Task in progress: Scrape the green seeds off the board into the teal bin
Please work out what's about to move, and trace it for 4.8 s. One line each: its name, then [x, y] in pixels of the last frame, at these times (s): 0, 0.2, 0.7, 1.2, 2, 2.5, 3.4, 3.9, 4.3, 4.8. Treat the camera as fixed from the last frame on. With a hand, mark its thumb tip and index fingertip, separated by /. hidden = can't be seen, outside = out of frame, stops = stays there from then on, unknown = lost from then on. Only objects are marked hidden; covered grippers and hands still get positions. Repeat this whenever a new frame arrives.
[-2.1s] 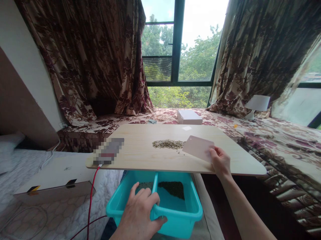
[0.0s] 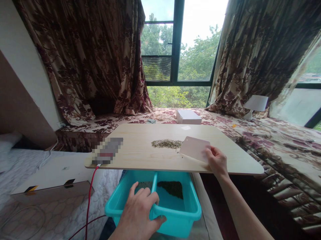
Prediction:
translucent white plastic scraper: [195, 149] [194, 149] [199, 157] [192, 149] [179, 149] [184, 154] [195, 146] [192, 149] [182, 153] [197, 144]
teal two-compartment bin: [154, 200] [154, 200] [153, 199] [152, 198] [148, 197] [144, 196] [158, 201] [158, 200] [168, 201] [160, 200]
left hand: [158, 216]/[156, 208] [158, 216]/[156, 209] [156, 212]/[154, 206] [155, 212]/[153, 205] [152, 210]/[149, 204] [150, 208]/[146, 202] [164, 225]/[158, 211] [167, 222]/[159, 209] [178, 223]/[169, 206] [166, 222]/[159, 208]
right hand: [206, 149]/[204, 146] [204, 148]/[203, 146] [211, 159]/[209, 156] [201, 150]/[200, 148] [190, 147]/[189, 148] [195, 153]/[193, 153] [205, 146]/[204, 146] [202, 148]/[201, 147] [191, 152]/[190, 153] [205, 145]/[205, 145]

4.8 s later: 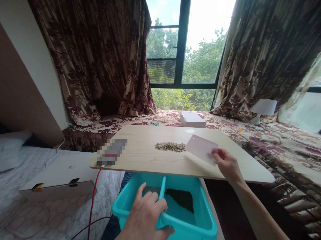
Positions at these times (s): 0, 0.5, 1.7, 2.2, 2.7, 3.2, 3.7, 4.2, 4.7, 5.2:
translucent white plastic scraper: [202, 149] [197, 150] [197, 164] [194, 156] [186, 165] [195, 154] [195, 154] [197, 160] [192, 161] [192, 154]
teal two-compartment bin: [164, 205] [153, 203] [154, 204] [153, 203] [150, 201] stops
left hand: [170, 228]/[163, 214] [156, 219]/[154, 210] [159, 218]/[156, 209] [156, 217]/[154, 209] [157, 214]/[153, 208] [155, 217]/[152, 208] [155, 215]/[152, 209] [156, 215]/[153, 209] [156, 216]/[152, 209] [154, 214]/[151, 207]
right hand: [211, 150]/[211, 150] [207, 151]/[206, 150] [209, 162]/[207, 162] [205, 156]/[204, 156] [198, 161]/[195, 162] [206, 153]/[204, 153] [206, 154]/[205, 154] [209, 159]/[208, 160] [204, 159]/[202, 160] [201, 154]/[200, 154]

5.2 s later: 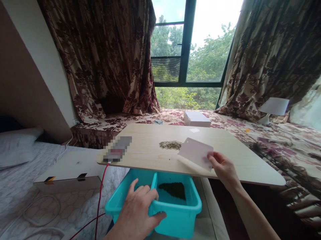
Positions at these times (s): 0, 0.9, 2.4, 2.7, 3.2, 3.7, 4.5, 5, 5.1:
translucent white plastic scraper: [196, 153] [191, 155] [201, 154] [198, 153] [197, 153] [197, 155] [206, 156] [193, 157] [191, 159]
teal two-compartment bin: [154, 199] [152, 199] [168, 204] [167, 204] [167, 203] [164, 202] [170, 202] [185, 205] [185, 205]
left hand: [159, 211]/[155, 204] [158, 212]/[154, 204] [176, 229]/[168, 213] [175, 230]/[167, 212] [175, 229]/[167, 212] [171, 223]/[166, 211] [179, 226]/[170, 210] [195, 230]/[185, 210] [195, 231]/[185, 210]
right hand: [206, 154]/[205, 154] [202, 155]/[200, 155] [212, 154]/[210, 153] [209, 153]/[208, 152] [208, 153]/[207, 153] [209, 155]/[207, 155] [217, 156]/[216, 156] [204, 158]/[203, 157] [201, 160]/[200, 159]

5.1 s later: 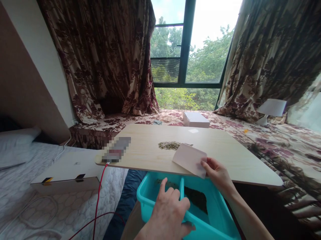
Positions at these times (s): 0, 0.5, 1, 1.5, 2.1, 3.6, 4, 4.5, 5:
translucent white plastic scraper: [190, 159] [199, 154] [192, 155] [199, 150] [195, 150] [194, 154] [190, 154] [184, 149] [178, 157]
teal two-compartment bin: [185, 205] [182, 205] [181, 206] [171, 206] [159, 203] [156, 202] [154, 200] [146, 197] [143, 197]
left hand: [194, 231]/[184, 210] [192, 231]/[183, 210] [192, 231]/[182, 210] [179, 234]/[170, 215] [166, 218]/[160, 209] [162, 217]/[158, 208] [159, 215]/[156, 207] [153, 208]/[150, 203] [150, 205]/[147, 201]
right hand: [201, 160]/[199, 160] [209, 155]/[208, 154] [202, 155]/[201, 155] [210, 152]/[208, 152] [206, 150]/[204, 150] [206, 154]/[203, 152] [201, 154]/[199, 153] [194, 149]/[193, 149] [188, 155]/[187, 157]

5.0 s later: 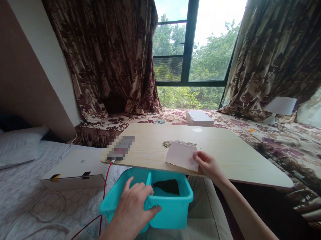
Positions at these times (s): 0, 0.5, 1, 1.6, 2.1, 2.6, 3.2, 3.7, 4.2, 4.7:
translucent white plastic scraper: [182, 156] [210, 153] [204, 155] [200, 154] [197, 158] [208, 152] [197, 154] [199, 152] [206, 151] [203, 152]
teal two-compartment bin: [147, 195] [161, 200] [162, 199] [160, 199] [159, 199] [159, 198] [184, 205] [181, 204] [160, 200] [160, 200]
left hand: [154, 203]/[152, 199] [167, 213]/[163, 205] [168, 213]/[164, 205] [166, 211]/[162, 204] [166, 212]/[162, 205] [165, 210]/[162, 204] [194, 230]/[184, 209] [190, 230]/[180, 210] [164, 215]/[162, 206] [164, 213]/[162, 204]
right hand: [192, 155]/[191, 156] [221, 153]/[220, 152] [215, 155]/[213, 154] [212, 154]/[210, 155] [208, 157]/[206, 157] [220, 153]/[219, 152] [207, 155]/[206, 154] [212, 154]/[210, 154] [217, 151]/[215, 150] [214, 153]/[212, 152]

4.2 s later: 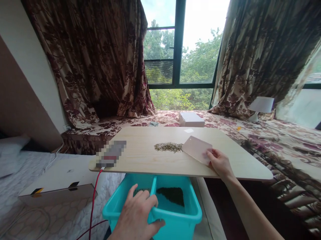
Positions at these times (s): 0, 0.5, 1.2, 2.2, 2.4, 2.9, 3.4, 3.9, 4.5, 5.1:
translucent white plastic scraper: [197, 150] [193, 152] [194, 155] [191, 163] [193, 158] [192, 153] [189, 154] [185, 155] [194, 153] [189, 152]
teal two-compartment bin: [152, 204] [153, 204] [156, 205] [157, 205] [157, 204] [156, 204] [155, 204] [145, 201] stops
left hand: [157, 219]/[155, 210] [158, 217]/[155, 208] [161, 217]/[159, 208] [161, 218]/[159, 208] [161, 218]/[159, 208] [161, 218]/[158, 208] [160, 219]/[158, 208] [151, 210]/[149, 205] stops
right hand: [206, 150]/[205, 149] [203, 152]/[202, 151] [204, 155]/[203, 155] [202, 162]/[201, 162] [204, 158]/[203, 158] [203, 154]/[202, 153] [200, 153]/[198, 153] [196, 153]/[195, 154] [203, 152]/[203, 152] [199, 152]/[198, 151]

